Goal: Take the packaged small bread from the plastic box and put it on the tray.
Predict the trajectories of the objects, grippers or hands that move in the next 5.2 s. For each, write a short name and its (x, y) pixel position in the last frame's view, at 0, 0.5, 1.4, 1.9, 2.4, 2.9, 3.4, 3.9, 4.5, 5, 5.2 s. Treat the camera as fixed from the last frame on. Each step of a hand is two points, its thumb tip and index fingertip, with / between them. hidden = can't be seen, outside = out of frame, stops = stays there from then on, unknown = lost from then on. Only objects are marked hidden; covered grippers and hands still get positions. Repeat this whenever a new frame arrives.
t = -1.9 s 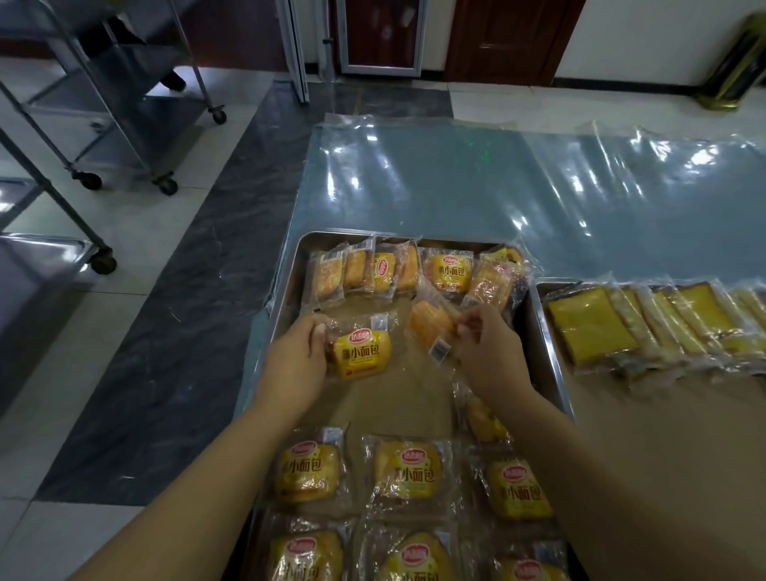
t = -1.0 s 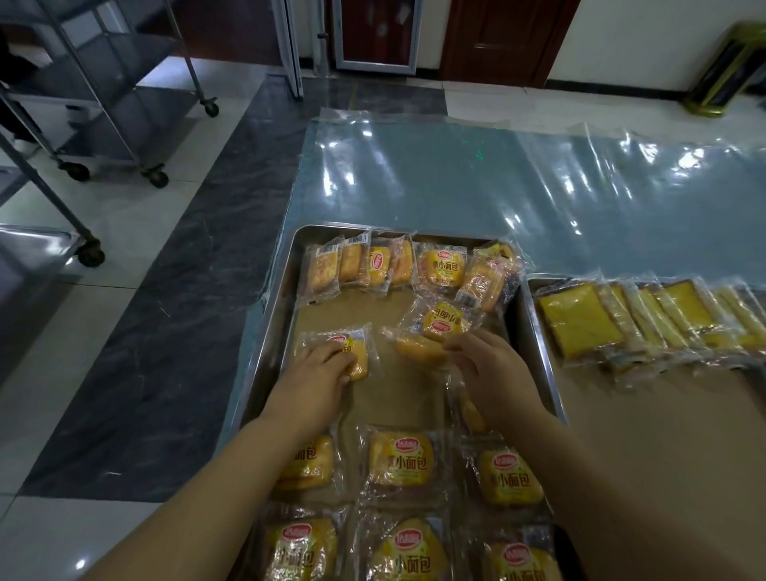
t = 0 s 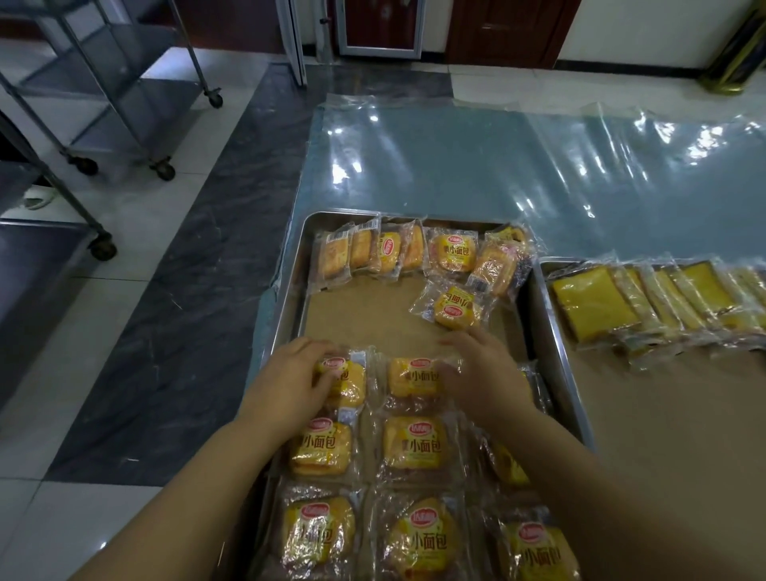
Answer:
packaged small bread: (341, 380) (347, 364) stops
packaged small bread: (455, 305) (452, 303) (446, 281) (417, 307) (408, 321) (413, 326) (420, 331) (413, 331) stops
packaged small bread: (333, 256) (334, 241) (342, 280) (350, 316) (346, 321) (342, 311) stops
packaged small bread: (494, 267) (494, 267) (494, 267) (494, 267) (494, 267) (496, 263) (490, 281) (486, 282) (474, 315) (481, 318) (476, 323)
left hand: (339, 367)/(343, 342) (358, 287)/(347, 253) (302, 260)/(304, 237) (332, 304)/(336, 281) (346, 329)/(352, 307) (404, 304)/(410, 290) (437, 323)/(436, 305) (430, 331)/(430, 307) (420, 335)/(418, 308) (416, 342)/(413, 315) (418, 342)/(414, 313)
right hand: (438, 362)/(437, 336) (459, 314)/(477, 303) (456, 277)/(449, 255) (434, 298)/(402, 256) (416, 329)/(413, 303) (500, 278)/(515, 255) (516, 257)/(521, 256) (479, 293)/(515, 250) (484, 343)/(478, 328) (489, 329)/(483, 326) (453, 333)/(462, 339)

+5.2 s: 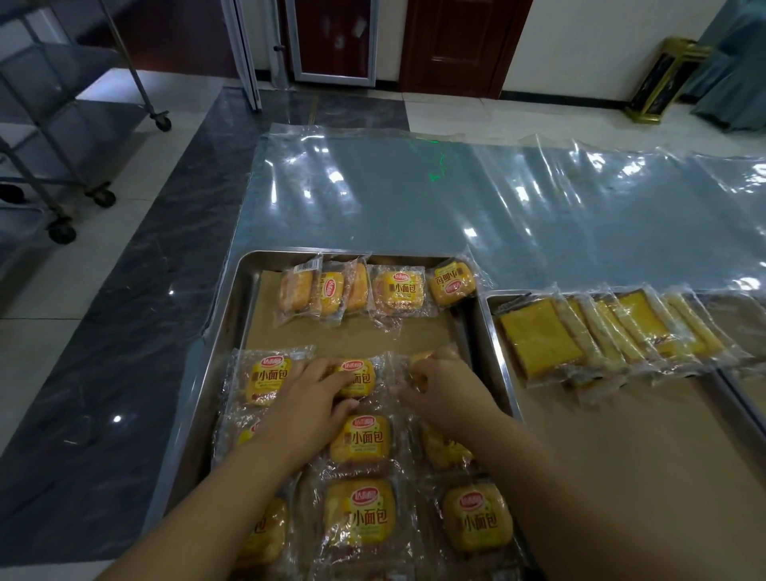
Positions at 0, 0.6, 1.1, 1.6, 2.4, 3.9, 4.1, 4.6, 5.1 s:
packaged small bread: (357, 285) (357, 285) (357, 285) (357, 285) (357, 285) (357, 285) (310, 273) (314, 270) (355, 286)
packaged small bread: (401, 287) (401, 287) (411, 286) (370, 287) (373, 303) (416, 288) (427, 287) stops
packaged small bread: (423, 368) (437, 380) (445, 385) stops
packaged small bread: (451, 281) (451, 281) (452, 278) (412, 276) (433, 325) (414, 307) stops
left hand: (361, 393)/(357, 360) (372, 391)/(373, 358) (412, 313)/(421, 268) (357, 317)/(381, 282) (371, 320)/(374, 297) (350, 318)/(347, 280) (325, 320)/(332, 278) (301, 294)/(311, 272) (322, 282)/(329, 267)
right hand: (398, 381)/(408, 387) (428, 364)/(432, 341) (463, 283)/(489, 272) (423, 283)/(428, 275) (426, 311)/(408, 306) (402, 298)/(399, 275) (372, 304)/(352, 275) (355, 295)/(362, 275) (376, 266)/(381, 270)

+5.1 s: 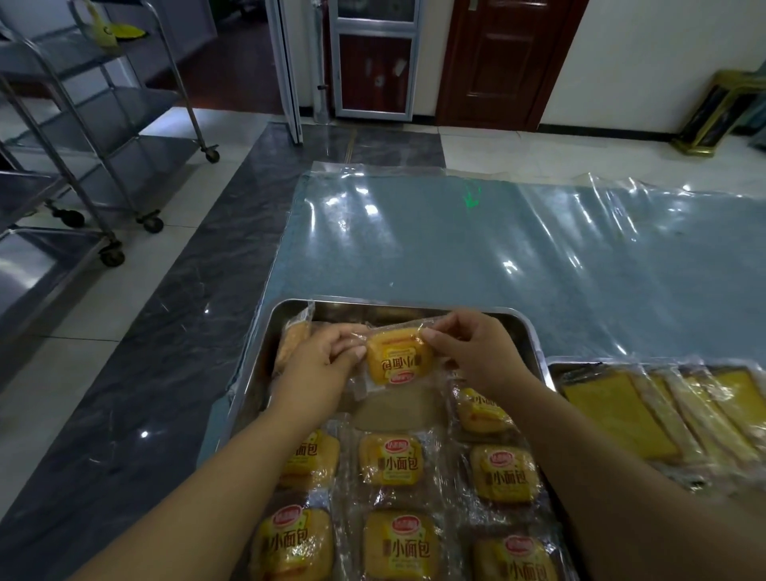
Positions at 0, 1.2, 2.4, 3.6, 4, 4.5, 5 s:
packaged small bread: (292, 343) (292, 343) (386, 347) (415, 351) (400, 353) (314, 394) (331, 403)
packaged small bread: (399, 355) (412, 373) (397, 400) (397, 400) (397, 400) (397, 400) (385, 398)
left hand: (362, 347)/(370, 330) (338, 376)/(333, 354) (313, 355)/(314, 332) (335, 369)/(336, 339) (324, 348)/(322, 317) (287, 404)/(296, 374) (339, 377)/(338, 341)
right hand: (423, 331)/(429, 336) (428, 356)/(420, 342) (412, 347)/(409, 351) (439, 354)/(439, 364) (428, 359)/(426, 362) (326, 405)/(336, 404) (388, 383)/(388, 333)

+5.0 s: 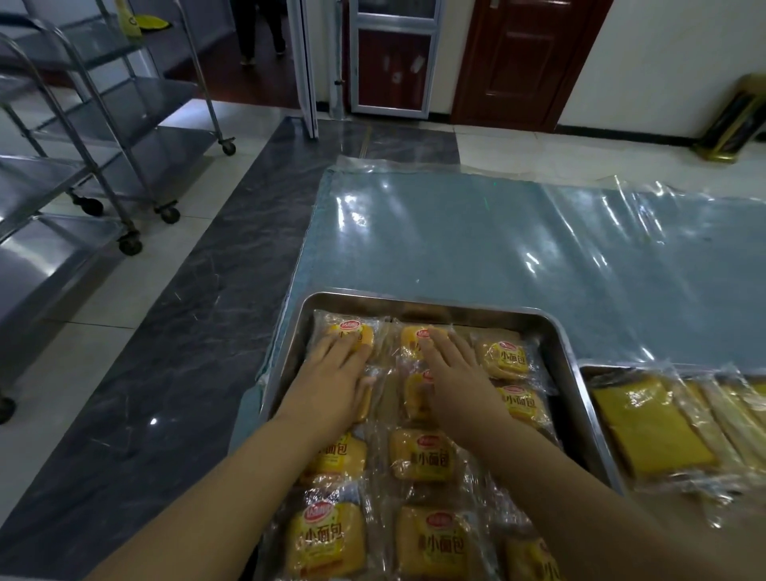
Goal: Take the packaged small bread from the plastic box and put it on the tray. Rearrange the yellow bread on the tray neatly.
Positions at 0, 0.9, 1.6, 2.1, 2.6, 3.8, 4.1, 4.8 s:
packaged small bread: (363, 397) hidden (336, 416) stops
packaged small bread: (418, 394) (425, 412) stops
packaged small bread: (523, 406) (523, 406) (501, 400) (513, 401) stops
left hand: (371, 371)/(370, 335) (393, 373)/(399, 337) (441, 385)/(445, 349) (470, 523)/(455, 453) (476, 560)/(466, 486) outside/(350, 554) outside/(392, 562) outside/(722, 558)
right hand: (419, 379)/(419, 329) (451, 375)/(450, 339) (494, 375)/(496, 341) (513, 506)/(505, 455) (538, 561)/(527, 496) outside outside outside

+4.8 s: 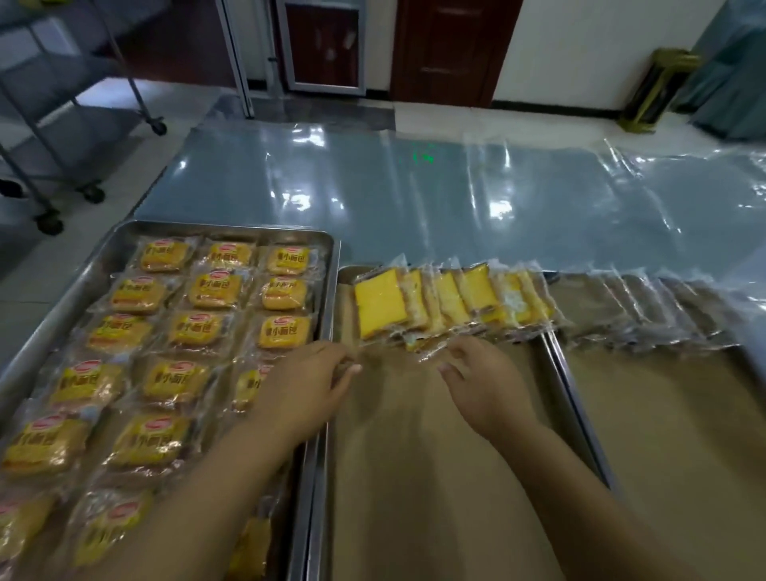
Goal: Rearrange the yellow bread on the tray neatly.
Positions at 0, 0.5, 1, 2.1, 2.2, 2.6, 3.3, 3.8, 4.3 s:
wrapped yellow bread slice: (381, 302) (382, 308) (380, 333) (403, 485) (398, 490) (398, 496) (384, 562) (378, 570) (378, 570)
wrapped yellow bread slice: (414, 300) (416, 299) (418, 303) (507, 461) (506, 476) (491, 476) (523, 546) (529, 549) (529, 549)
wrapped yellow bread slice: (433, 302) (433, 302) (433, 302) (433, 302) (433, 302) (433, 302) (433, 302) (433, 302) (419, 325)
left hand: (358, 365)/(356, 359) (386, 293)/(376, 253) (387, 309)/(380, 282) (412, 489)/(374, 450) (402, 495)/(362, 445) (438, 531)/(415, 472) (431, 563)/(411, 514) (411, 348)/(404, 336) (417, 317)/(402, 280)
right hand: (444, 360)/(446, 347) (424, 306)/(438, 305) (439, 302)/(439, 304) (581, 502)/(579, 510) (578, 541)/(582, 550) (516, 511)/(495, 460) (529, 530)/(513, 476) (484, 329)/(487, 324) (464, 311)/(480, 307)

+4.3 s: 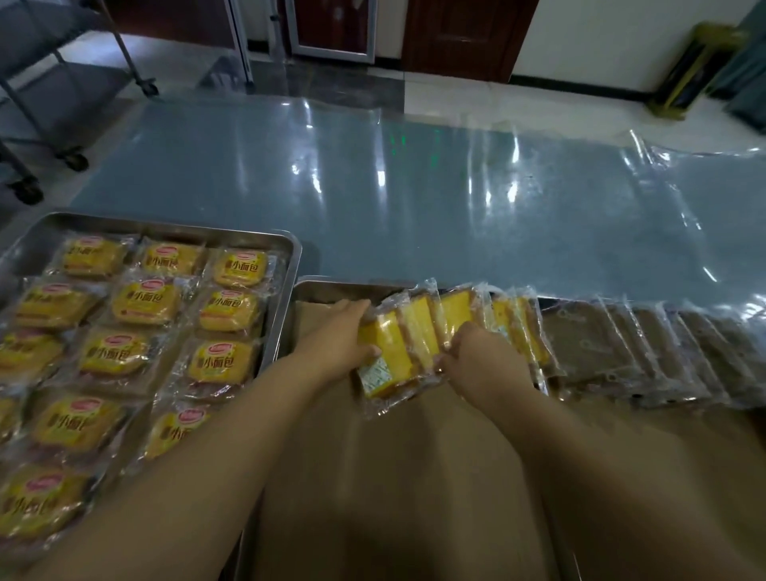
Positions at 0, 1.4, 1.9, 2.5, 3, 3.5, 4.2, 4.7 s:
wrapped yellow bread slice: (385, 356) (351, 489) (338, 502) (334, 527) stops
wrapped yellow bread slice: (420, 333) (477, 508) (479, 513) (485, 526) stops
wrapped yellow bread slice: (457, 313) (457, 313) (457, 313) (457, 313) (445, 322) (420, 356) (353, 453) (350, 451)
wrapped yellow bread slice: (481, 383) (481, 383) (481, 383) (481, 383) (463, 356) (465, 341) (384, 351) (358, 348)
wrapped yellow bread slice: (502, 321) (502, 321) (502, 321) (502, 321) (502, 321) (502, 321) (502, 321) (484, 321)
left hand: (382, 349)/(369, 300) (273, 527)/(317, 486) (347, 573)/(360, 533) (368, 515)/(370, 496) (426, 330)/(420, 293) (409, 369)/(413, 321) (351, 435)/(355, 388) (372, 389)/(365, 353)
right hand: (436, 349)/(457, 344) outside/(523, 575) outside/(463, 533) (500, 489)/(486, 466) (470, 363)/(499, 336) (502, 371)/(500, 344) (442, 328)/(433, 311) (444, 340)/(435, 326)

